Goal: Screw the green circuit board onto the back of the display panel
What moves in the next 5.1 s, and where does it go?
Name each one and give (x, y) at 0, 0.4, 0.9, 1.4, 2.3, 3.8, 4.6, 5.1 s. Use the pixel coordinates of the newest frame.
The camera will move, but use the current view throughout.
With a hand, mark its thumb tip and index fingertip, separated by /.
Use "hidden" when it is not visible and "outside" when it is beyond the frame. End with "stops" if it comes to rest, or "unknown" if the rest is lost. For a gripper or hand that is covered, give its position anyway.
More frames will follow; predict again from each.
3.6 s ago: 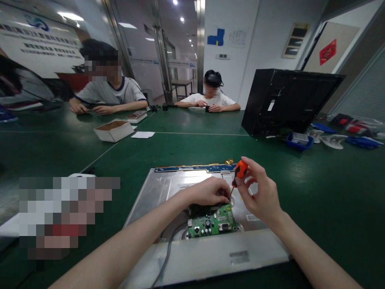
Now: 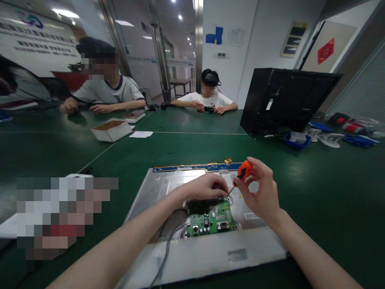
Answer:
orange and black screwdriver: (241, 176) (242, 175) (241, 176) (239, 176) (248, 176) (259, 185) stops
left hand: (225, 195)/(227, 195) (195, 175)/(192, 176) (183, 186)/(183, 190) (192, 183)/(187, 187) (207, 196)/(211, 200) (233, 226)/(235, 226) (233, 222)/(236, 228) (234, 221)/(237, 228)
right hand: (237, 179)/(247, 158) (237, 179)/(246, 159) (236, 179)/(243, 160) (235, 179)/(241, 160) (243, 179)/(251, 159) (255, 191)/(258, 165) (253, 192)/(256, 168) (253, 193)/(256, 168)

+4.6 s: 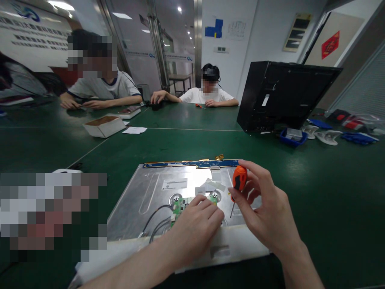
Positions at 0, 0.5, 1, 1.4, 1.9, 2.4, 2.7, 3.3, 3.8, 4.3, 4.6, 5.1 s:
left hand: (217, 221)/(220, 227) (218, 219)/(220, 227) (218, 224)/(223, 228) (221, 228)/(223, 230) (218, 220)/(221, 226) (215, 221)/(221, 227) (218, 227)/(223, 232) (220, 225)/(222, 227) (218, 221)/(219, 228) stops

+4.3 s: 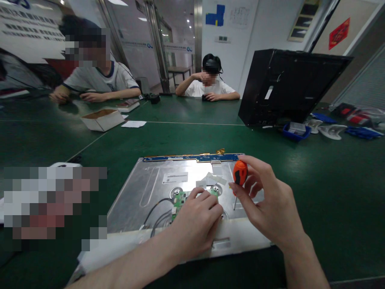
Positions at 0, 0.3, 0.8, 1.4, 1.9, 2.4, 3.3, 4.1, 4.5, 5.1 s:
orange and black screwdriver: (239, 179) (238, 180) (238, 181) (241, 185) (238, 189) (236, 193) (234, 196) stops
left hand: (219, 216)/(218, 221) (220, 212)/(220, 218) (219, 215)/(220, 220) (218, 215)/(222, 217) stops
right hand: (235, 185)/(238, 160) (234, 186)/(237, 160) (234, 188)/(238, 161) (235, 193)/(241, 165) (232, 200)/(237, 172) (232, 202)/(234, 178) (225, 203)/(223, 184) (226, 201)/(222, 180) (228, 204)/(222, 175) (225, 201)/(222, 181)

